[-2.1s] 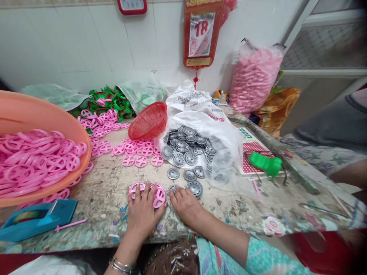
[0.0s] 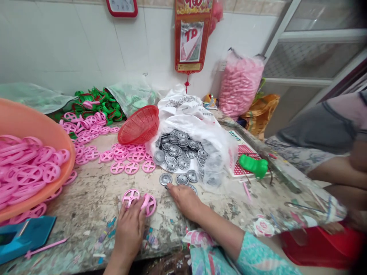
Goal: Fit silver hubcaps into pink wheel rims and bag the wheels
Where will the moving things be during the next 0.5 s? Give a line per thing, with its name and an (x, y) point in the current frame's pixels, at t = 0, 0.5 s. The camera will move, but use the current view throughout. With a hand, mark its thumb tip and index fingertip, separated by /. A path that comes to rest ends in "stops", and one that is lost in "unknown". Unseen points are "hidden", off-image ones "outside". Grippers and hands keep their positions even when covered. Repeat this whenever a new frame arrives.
left hand: (143, 212)/(145, 199) (131, 212)/(132, 203)

